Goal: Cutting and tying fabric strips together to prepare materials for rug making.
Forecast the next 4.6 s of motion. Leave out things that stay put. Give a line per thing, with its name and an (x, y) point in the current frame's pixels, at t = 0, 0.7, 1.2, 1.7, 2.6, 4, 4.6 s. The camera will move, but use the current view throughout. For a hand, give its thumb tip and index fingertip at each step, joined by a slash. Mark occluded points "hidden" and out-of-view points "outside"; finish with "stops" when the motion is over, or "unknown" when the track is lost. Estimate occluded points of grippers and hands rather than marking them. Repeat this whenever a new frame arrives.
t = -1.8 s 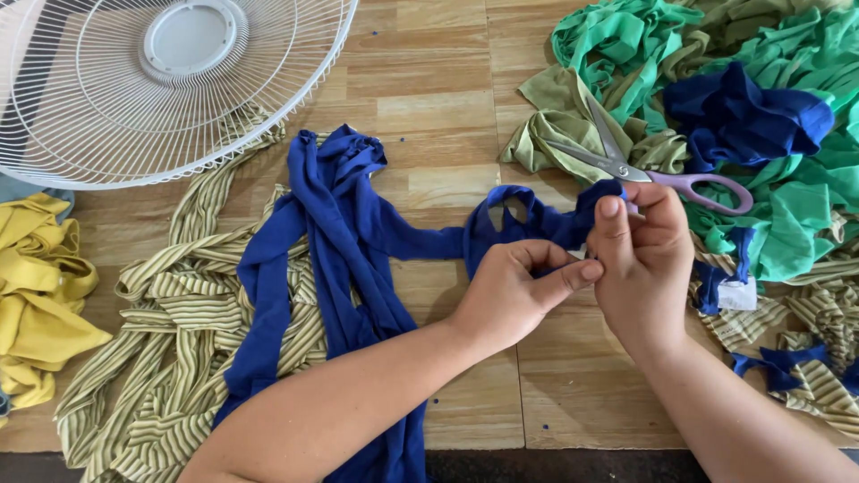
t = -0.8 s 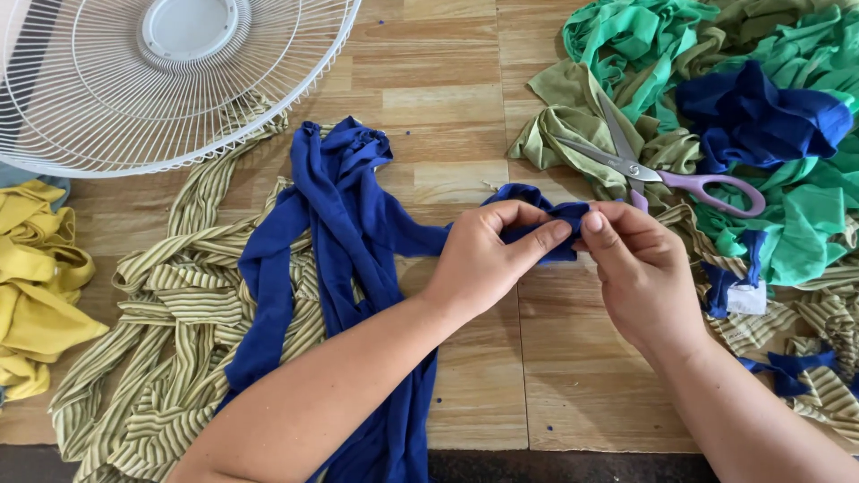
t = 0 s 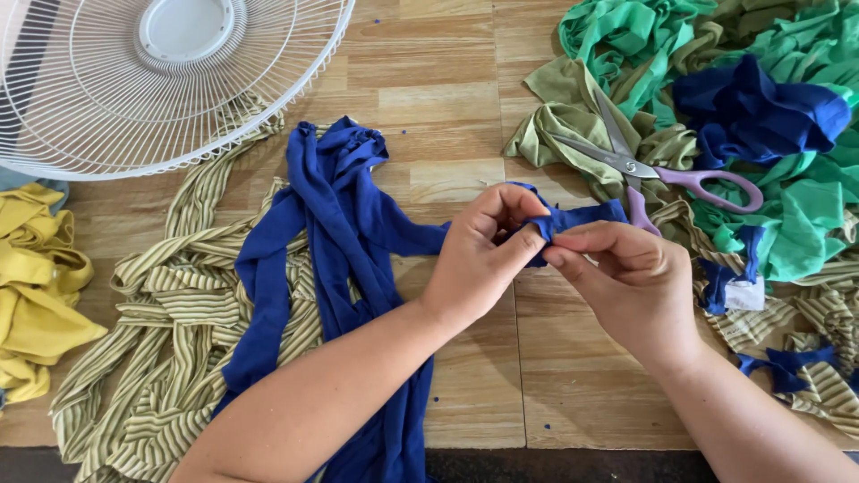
blue fabric strip: (544, 228) (532, 213) (551, 235) (542, 251) (548, 239) (565, 226) (575, 247)
left hand: (544, 235)/(542, 219) (507, 187)/(507, 181) (534, 222)/(537, 217) (538, 228)/(540, 219) (534, 234)/(532, 222) (525, 230)/(522, 232) (550, 252)/(541, 257)
right hand: (559, 261)/(562, 247) (795, 147)/(781, 146) (812, 139)/(794, 142) (581, 232)/(569, 218) (616, 206)/(602, 194) (645, 222)/(650, 200) (613, 228)/(638, 211)

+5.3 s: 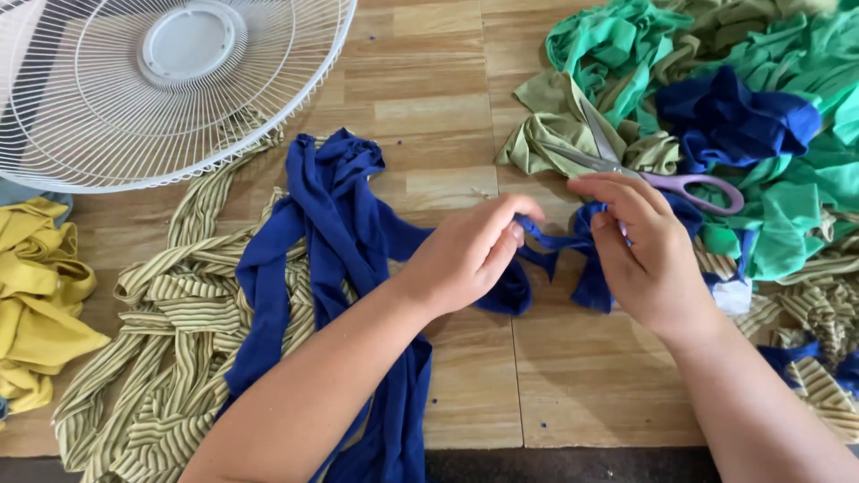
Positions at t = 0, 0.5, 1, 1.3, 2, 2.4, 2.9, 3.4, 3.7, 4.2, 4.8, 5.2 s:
blue fabric strip: (564, 241) (539, 242) (570, 235) (494, 209) (364, 197) (374, 267) hidden hidden hidden hidden hidden hidden
long blue fabric strip: (735, 121) (735, 121) (735, 121) (735, 121) (735, 121) (735, 121) (735, 121) (729, 112) (648, 77) (477, 131) (487, 194) (480, 188)
small blue fabric scrap: (542, 262) (530, 305) (530, 305) (530, 305) (530, 305) (530, 305) hidden hidden hidden hidden hidden hidden
left hand: (520, 229)/(534, 211) (510, 203)/(516, 191) (573, 260)/(574, 195) (502, 123)/(532, 109) (313, 59)/outside (389, 164)/(374, 140) (480, 223)/(478, 214) (461, 218)/(467, 212) (484, 240)/(471, 173) (438, 202)/(461, 196) (428, 193)/(422, 142) (505, 243)/(468, 172)
right hand: (602, 222)/(579, 189) (588, 243)/(578, 265) (625, 210)/(597, 236) (512, 286)/(485, 263) (399, 314)/(382, 214) (398, 379)/(396, 345) (491, 227)/(493, 206) (743, 140)/(774, 111) (691, 59)/(693, 26) outside (519, 178)/(507, 163) (538, 198)/(512, 172)

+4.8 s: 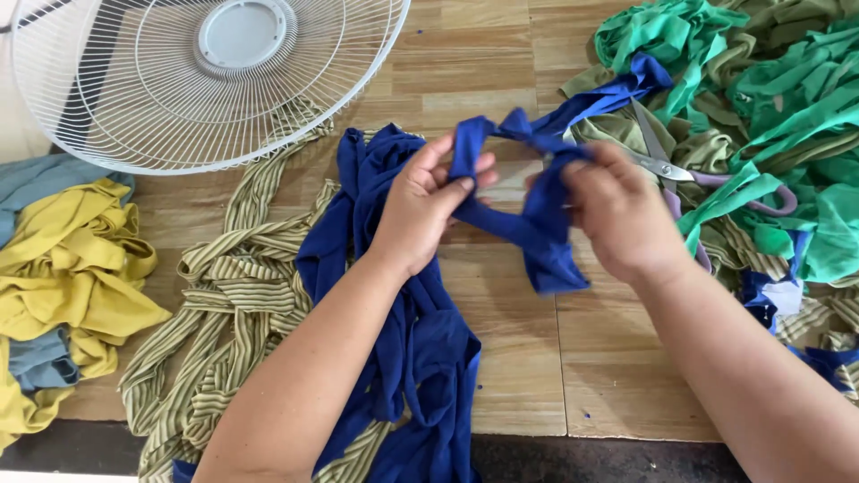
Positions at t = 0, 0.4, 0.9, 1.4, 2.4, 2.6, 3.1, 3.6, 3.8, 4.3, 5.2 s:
long blue fabric strip: (537, 188) (540, 181) (541, 242) (583, 192) (540, 246) (551, 189) (513, 224) (495, 259) (503, 244) (506, 252) (514, 255)
left hand: (468, 188)/(464, 137) (550, 237)/(518, 167) (530, 244)/(558, 260) (513, 257)/(536, 249) (500, 260)/(500, 253) (519, 236)/(497, 218) (462, 184)/(471, 156) (461, 189)/(476, 160) (485, 197)/(496, 159) (504, 194)/(508, 177) (515, 217)/(517, 211)
right hand: (564, 174)/(552, 159) (584, 194)/(556, 168) (592, 184)/(579, 159) (744, 93)/(737, 114) (550, 298)/(531, 284) (603, 193)/(607, 178) (549, 224)/(548, 191) (570, 309)/(549, 317) (531, 221)/(518, 234) (537, 234)/(539, 230) (546, 224)/(544, 197)

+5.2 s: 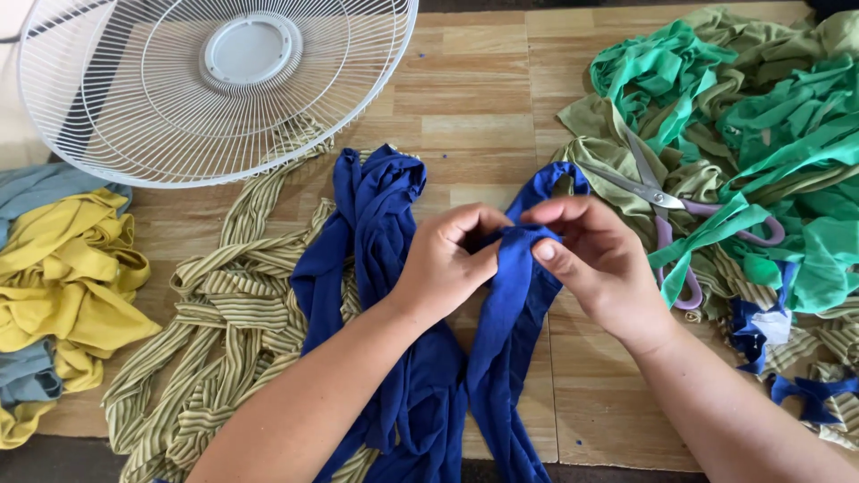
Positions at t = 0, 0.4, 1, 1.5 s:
left hand: (514, 240)/(516, 235) (510, 230)/(527, 204) (500, 233)/(516, 214) (504, 238)/(513, 229)
right hand: (545, 249)/(543, 221) (555, 230)/(543, 239) (542, 240)/(536, 225) (543, 232)/(535, 235)

